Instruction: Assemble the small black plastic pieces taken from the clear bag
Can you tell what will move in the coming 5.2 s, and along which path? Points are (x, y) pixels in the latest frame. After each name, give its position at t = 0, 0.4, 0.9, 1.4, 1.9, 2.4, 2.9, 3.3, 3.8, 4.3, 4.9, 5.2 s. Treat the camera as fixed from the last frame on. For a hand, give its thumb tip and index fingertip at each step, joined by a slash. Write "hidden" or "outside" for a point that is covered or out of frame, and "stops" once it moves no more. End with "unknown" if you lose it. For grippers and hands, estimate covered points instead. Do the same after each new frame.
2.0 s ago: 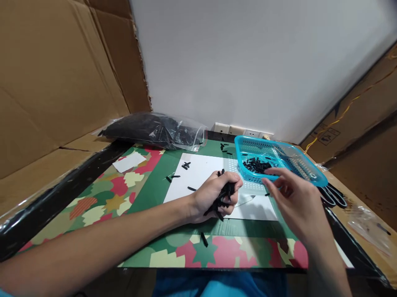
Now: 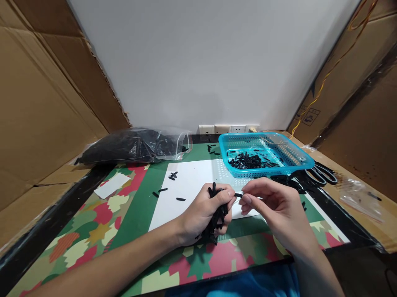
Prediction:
small black plastic piece: hidden hidden hidden hidden hidden hidden hidden hidden (222, 212) (238, 195) stops
left hand: (238, 189)/(228, 208) (237, 187)/(226, 207) (236, 188)/(226, 206) (234, 187)/(226, 203) (234, 187)/(226, 204) (235, 188)/(227, 204) (237, 190)/(228, 206) (236, 186)/(229, 206) (233, 184)/(228, 203) (232, 183)/(224, 198) (236, 184)/(228, 205) (237, 185)/(228, 204)
right hand: (244, 195)/(243, 196) (244, 195)/(243, 194) (242, 196)/(240, 204) (242, 196)/(239, 199) (242, 197)/(240, 196) (246, 194)/(244, 196) (268, 182)/(269, 174) (229, 216)/(228, 212) (228, 216)/(223, 217) (241, 201)/(237, 199) (242, 198)/(241, 201) (244, 196)/(241, 197)

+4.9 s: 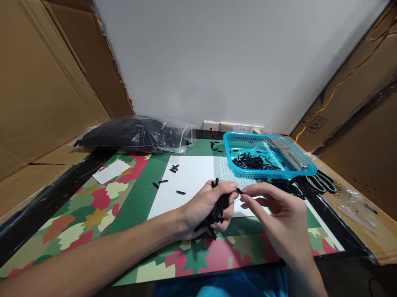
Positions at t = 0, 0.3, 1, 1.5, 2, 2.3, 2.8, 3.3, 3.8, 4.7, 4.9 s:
small black plastic piece: hidden hidden hidden hidden hidden hidden (232, 198) (241, 193) stops
right hand: (245, 196)/(244, 199) (247, 194)/(244, 195) (248, 193)/(246, 193) (248, 194)/(247, 194) (277, 183)/(277, 184) (247, 201)/(245, 198) (242, 205)/(236, 205) (251, 200)/(248, 196) (247, 199)/(246, 196) stops

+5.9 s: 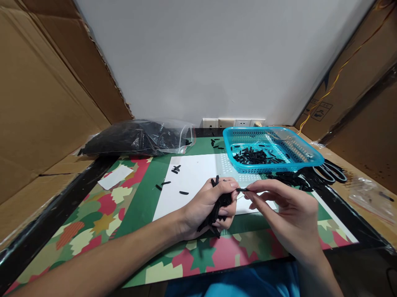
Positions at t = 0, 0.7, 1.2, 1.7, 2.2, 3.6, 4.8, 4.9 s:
right hand: (250, 196)/(249, 194) (251, 195)/(250, 191) (253, 196)/(249, 196) (255, 194)/(253, 196) (245, 193)/(242, 190) (248, 190)/(246, 190) (254, 197)/(248, 193) (251, 197)/(247, 189)

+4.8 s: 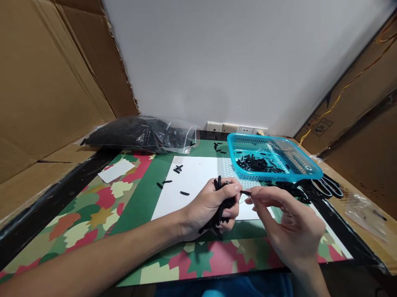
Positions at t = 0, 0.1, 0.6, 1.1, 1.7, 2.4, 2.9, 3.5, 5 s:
bunch of small black plastic pieces: (221, 209) (221, 208) (220, 208) (221, 208) (221, 208) (221, 207) (222, 210) (221, 209) (211, 192)
small black plastic piece: (246, 193) (246, 194) (245, 191) (245, 191) (245, 194) (245, 195) (246, 197) (244, 195) (225, 197)
left hand: (245, 185)/(235, 200) (245, 184)/(235, 200) (243, 184)/(235, 198) (245, 184)/(235, 199) (244, 185)/(236, 200) (242, 183)/(235, 200) (245, 187)/(236, 202) (243, 186)/(235, 202) (228, 167)/(223, 179)
right hand: (257, 202)/(253, 198) (254, 202)/(252, 194) (252, 197)/(250, 198) (252, 197)/(247, 197) (249, 200)/(244, 200) (249, 200)/(244, 200) (248, 202)/(246, 203) (247, 202)/(243, 203) (233, 196)/(227, 200)

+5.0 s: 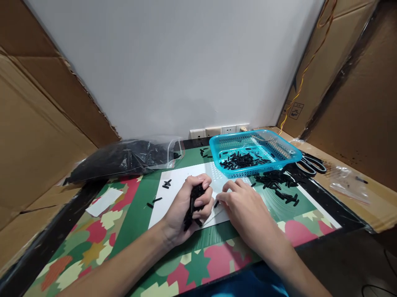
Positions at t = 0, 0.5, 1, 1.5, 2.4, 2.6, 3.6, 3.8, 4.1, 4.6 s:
bunch of small black plastic pieces: (195, 204) (198, 205) (204, 217) (205, 220) (206, 220) (206, 219) (205, 217) stops
small black plastic piece: (216, 203) (219, 196) (229, 193) (228, 195) (229, 196) (229, 196) (226, 194) stops
left hand: (207, 175)/(204, 188) (211, 178)/(208, 190) (223, 187)/(219, 203) (226, 188)/(219, 205) (225, 190)/(220, 207) (226, 191)/(220, 208) (224, 187)/(219, 205) stops
right hand: (224, 199)/(219, 205) (226, 195)/(221, 201) (234, 193)/(233, 188) (233, 196)/(231, 195) (235, 196)/(234, 197) (235, 195)/(234, 198) (232, 192)/(231, 200) (234, 192)/(234, 198) stops

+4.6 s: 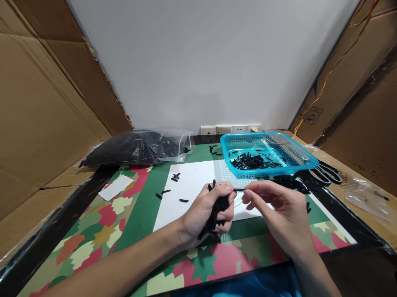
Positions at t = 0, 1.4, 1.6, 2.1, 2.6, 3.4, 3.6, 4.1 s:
small black plastic piece: (239, 190) (238, 191) (239, 191) (275, 155) hidden hidden hidden hidden
small black plastic piece: hidden hidden hidden hidden hidden (222, 215) (235, 203) (238, 195)
right hand: (247, 192)/(245, 195) (246, 191)/(244, 198) (246, 191)/(244, 199) (278, 158)/(278, 161) (224, 232)/(219, 234) (233, 221)/(221, 225) (241, 210)/(239, 209) (242, 198)/(242, 196)

